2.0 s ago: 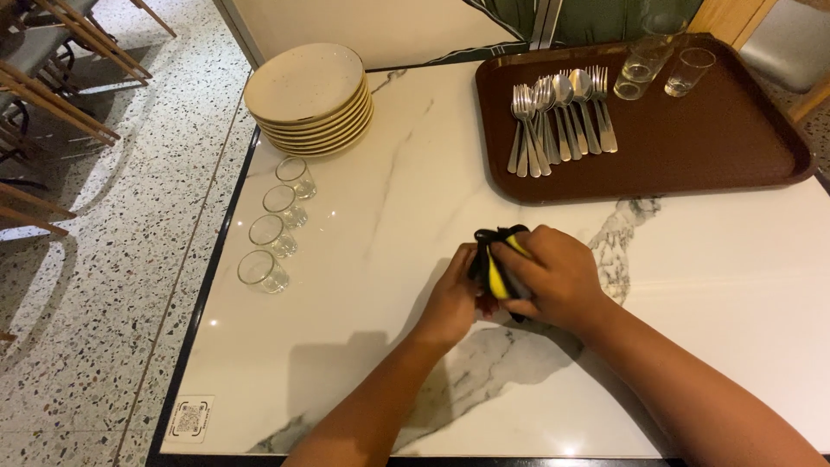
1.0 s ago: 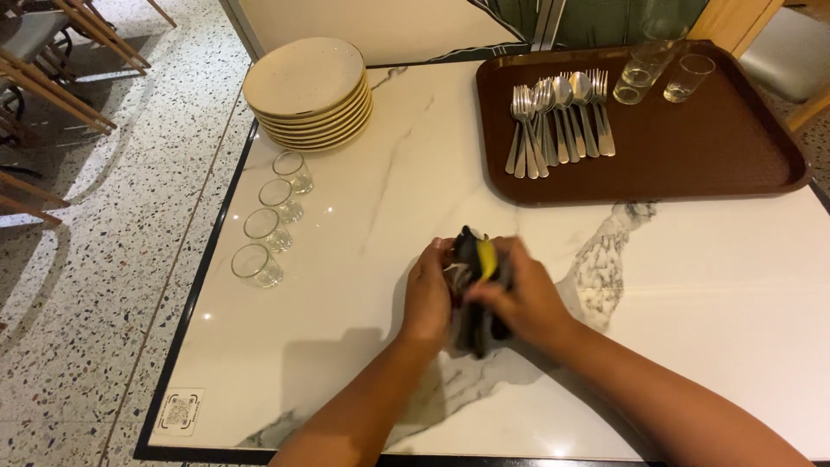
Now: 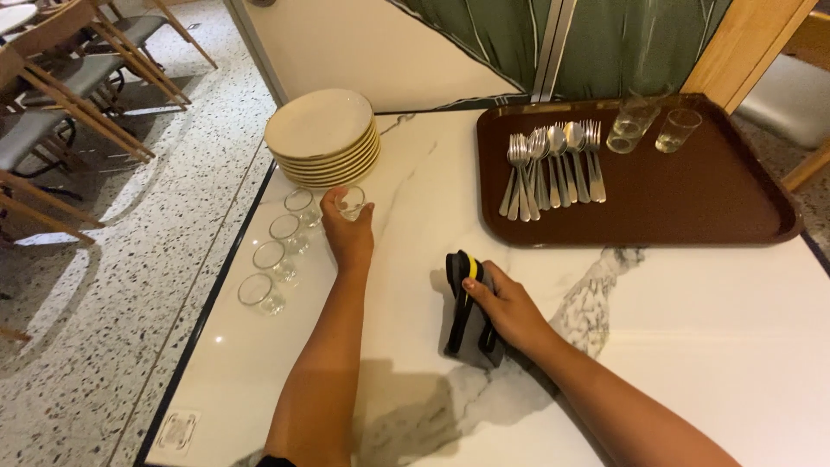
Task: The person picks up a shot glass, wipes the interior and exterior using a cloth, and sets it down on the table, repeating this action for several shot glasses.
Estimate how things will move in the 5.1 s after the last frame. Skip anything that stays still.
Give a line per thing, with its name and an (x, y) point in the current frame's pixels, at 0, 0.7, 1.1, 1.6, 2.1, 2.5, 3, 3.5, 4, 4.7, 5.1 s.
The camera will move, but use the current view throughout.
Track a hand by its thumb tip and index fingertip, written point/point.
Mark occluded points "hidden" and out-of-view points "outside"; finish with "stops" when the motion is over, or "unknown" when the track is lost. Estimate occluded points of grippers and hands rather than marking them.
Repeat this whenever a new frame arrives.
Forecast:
grey and yellow cloth: (467, 311) (482, 305) (494, 290) (526, 293) (526, 293) (526, 293) (526, 293) (526, 293) (528, 230) (502, 273) (503, 260)
clear shot glass: (350, 204) (359, 202) (362, 184) stops
clear shot glass: (677, 130) (677, 130) (677, 130) (677, 130) (700, 131) (710, 139) (507, 240) (445, 242) (459, 248) (492, 307) (475, 261)
left hand: (373, 206)/(342, 191) (381, 213)/(326, 191) (373, 245)/(339, 223) (414, 255)/(407, 240) (425, 277)/(422, 261) (430, 264)/(426, 249) (490, 260)/(490, 229) (440, 236)/(452, 239) (443, 243)/(468, 247) (494, 274)/(516, 288) (492, 273)/(480, 245)
right hand: (463, 274)/(469, 292) (480, 282)/(486, 290) (483, 272)/(488, 251) (537, 212)/(548, 220) (684, 137)/(749, 114) (709, 124)/(740, 131) (504, 257)/(518, 212) (532, 247)/(563, 233) (534, 245)/(547, 215) (500, 274)/(510, 254) (504, 271)/(519, 238)

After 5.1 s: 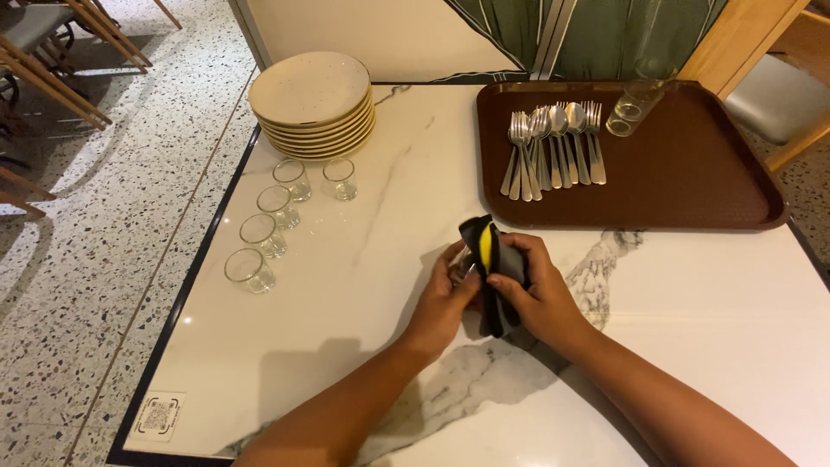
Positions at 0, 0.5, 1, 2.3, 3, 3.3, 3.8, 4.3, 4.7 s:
grey and yellow cloth: (494, 272) (458, 292) (489, 285) (493, 284) (489, 288) (498, 281) (507, 287) (489, 268) (485, 281)
clear shot glass: (462, 267) (465, 277) (468, 288) (470, 275) (463, 280) (461, 270) (445, 281) (456, 286) (470, 300)
left hand: (476, 275)/(463, 243) (444, 255)/(463, 256) (460, 254)/(476, 280) (456, 254)/(465, 290) (457, 256)/(463, 260) (466, 262)/(468, 266) (437, 242)/(447, 282) (452, 246)/(465, 289) (456, 264)/(471, 288)
right hand: (488, 273)/(504, 239) (473, 316)/(474, 293) (462, 302)/(469, 289) (490, 299)/(480, 286) (480, 305)/(480, 286) (490, 292)/(484, 271) (517, 309)/(487, 272) (488, 286)/(502, 221) (502, 294)/(484, 259)

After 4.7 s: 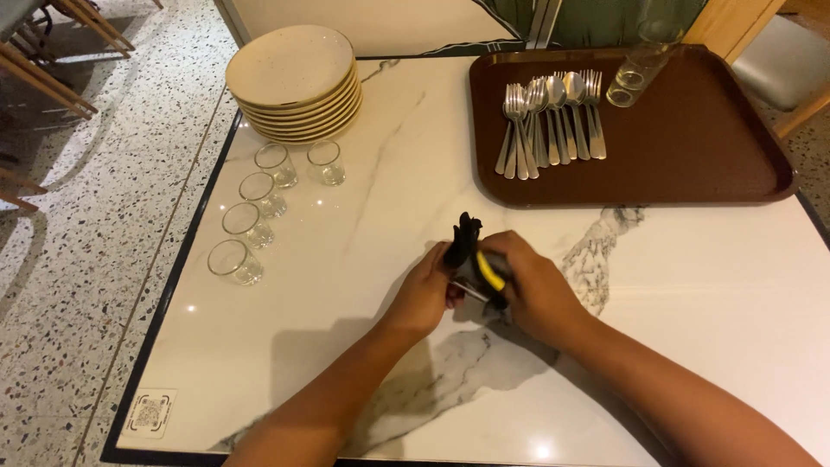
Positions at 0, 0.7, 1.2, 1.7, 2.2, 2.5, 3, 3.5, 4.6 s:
grey and yellow cloth: (477, 266) (491, 263) (485, 261) (487, 264) (513, 242) (510, 255) (484, 291) (474, 310) (468, 242)
clear shot glass: (464, 284) (456, 259) (456, 261) (456, 263) (439, 267) (453, 281) (415, 228) (399, 231) hidden
left hand: (450, 246)/(467, 271) (470, 266)/(475, 246) (459, 261)/(466, 254) (465, 263)/(464, 249) (431, 243)/(453, 258) (447, 248)/(457, 264) (402, 212)/(409, 212) (375, 209)/(407, 217) (462, 255)/(456, 252)
right hand: (499, 276)/(480, 241) (509, 265)/(495, 244) (510, 270)/(492, 249) (481, 271)/(481, 264) (571, 191)/(493, 217) (521, 246)/(511, 258) (497, 280)/(491, 245) (477, 326)/(469, 275) (488, 279)/(470, 259)

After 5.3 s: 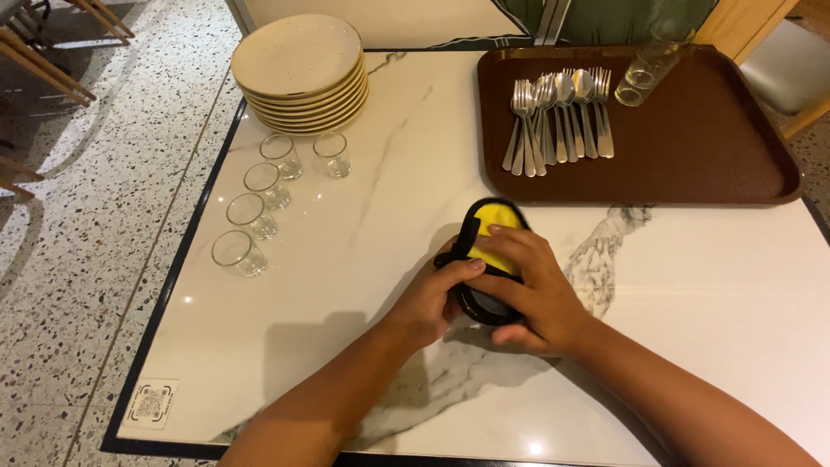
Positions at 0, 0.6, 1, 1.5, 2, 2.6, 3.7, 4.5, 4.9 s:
grey and yellow cloth: (490, 257) (497, 276) (464, 261) (445, 286) (480, 275) (467, 279) (499, 330) (495, 309) (494, 300)
clear shot glass: hidden hidden hidden hidden hidden hidden (493, 304) (487, 296) (480, 291)
left hand: (480, 255)/(485, 252) (472, 256)/(469, 253) (404, 219)/(460, 250) (424, 224)/(449, 269) (456, 256)/(475, 264) (453, 258)/(450, 274) (484, 298)/(474, 294) (489, 296)/(474, 271) (493, 300)/(473, 285)
right hand: (490, 348)/(465, 279) (534, 257)/(513, 233) (478, 294)/(464, 256) (474, 350)/(443, 316) (476, 321)/(489, 261) (458, 321)/(473, 258) (468, 338)/(473, 307) (470, 332)/(483, 300) (471, 332)/(491, 283)

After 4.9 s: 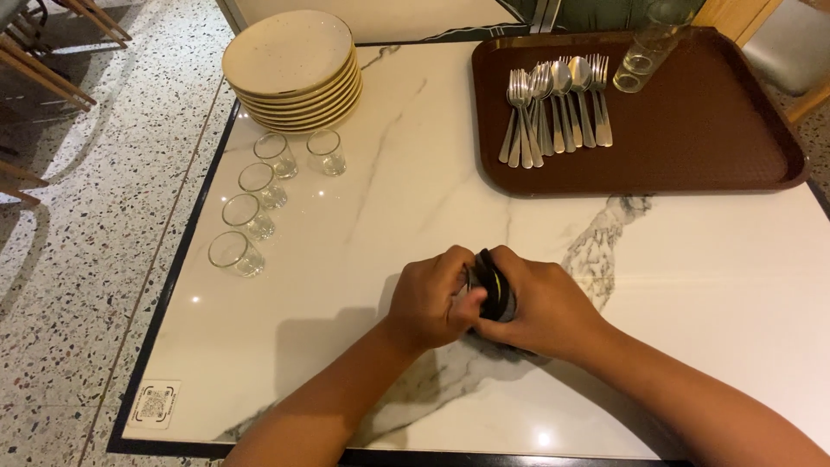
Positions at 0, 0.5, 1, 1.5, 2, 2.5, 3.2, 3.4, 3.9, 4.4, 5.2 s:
grey and yellow cloth: (492, 293) (505, 272) (480, 292) (471, 290) (455, 304) (459, 296) (477, 258) (473, 257) (496, 275) (516, 285) (547, 270)
clear shot glass: (477, 285) (449, 253) (461, 273) (362, 209) (293, 191) (298, 181) (318, 165) stops
tall clear glass: (654, 38) (654, 38) (654, 38) (654, 38) (654, 38) (654, 38) (654, 38) (654, 38) (654, 38) (654, 38) (665, 51)
left hand: (489, 294)/(470, 279) (416, 228)/(447, 238) (449, 231)/(477, 265) (377, 193)/(360, 187) (327, 192)/(286, 175) (324, 196)/(279, 171) (356, 209)/(337, 196) (373, 209)/(359, 203) (387, 211)/(366, 194) (395, 213)/(375, 195) (393, 242)/(379, 216)
right hand: (470, 326)/(488, 276) (536, 276)/(518, 219) (487, 304)/(507, 258) (478, 244)/(479, 246) (464, 264)/(465, 262) (466, 266)/(463, 254) (496, 247)/(514, 240) (505, 271)/(508, 252) (521, 268)/(516, 239) (519, 294)/(518, 288) (645, 56)/(677, 40)

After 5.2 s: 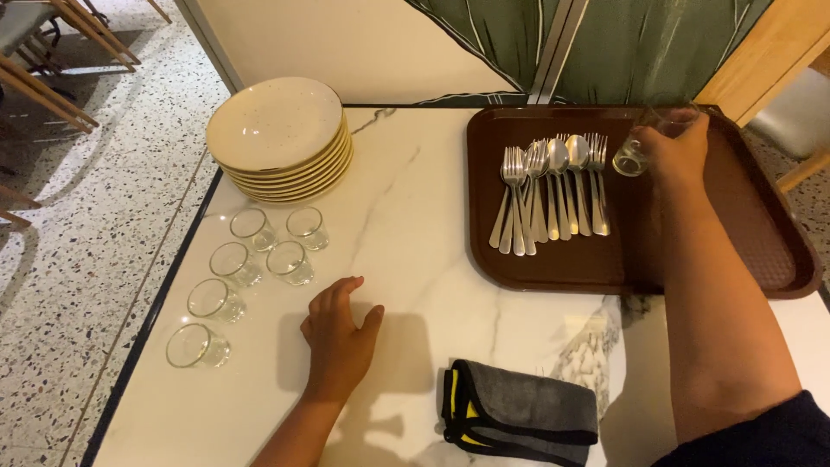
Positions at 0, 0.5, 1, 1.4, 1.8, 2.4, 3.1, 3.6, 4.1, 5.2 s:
grey and yellow cloth: (521, 413) (521, 413) (521, 413) (480, 354) (451, 375) (449, 372) (529, 327) (517, 360) (491, 380) (499, 385)
tall clear glass: (659, 134) (661, 166) (485, 354) (423, 317) (456, 357) (458, 394) (496, 369) (470, 365) (463, 393) (480, 386)
left hand: (375, 314)/(362, 283) (395, 304)/(383, 274) (497, 334)/(493, 280) (404, 272)/(431, 271) (420, 289)/(451, 292) (471, 335)/(467, 316) (487, 373)/(477, 291) (478, 359)/(462, 288) (471, 340)/(464, 305) (468, 346)/(458, 314)
right hand: (640, 131)/(672, 118) (642, 147)/(661, 136) (478, 351)/(494, 265) (513, 361)/(489, 325) (465, 374)/(440, 323) (471, 370)/(458, 327) (565, 272)/(561, 252) (527, 373)/(501, 312) (474, 372)/(477, 343) (471, 355)/(477, 339)

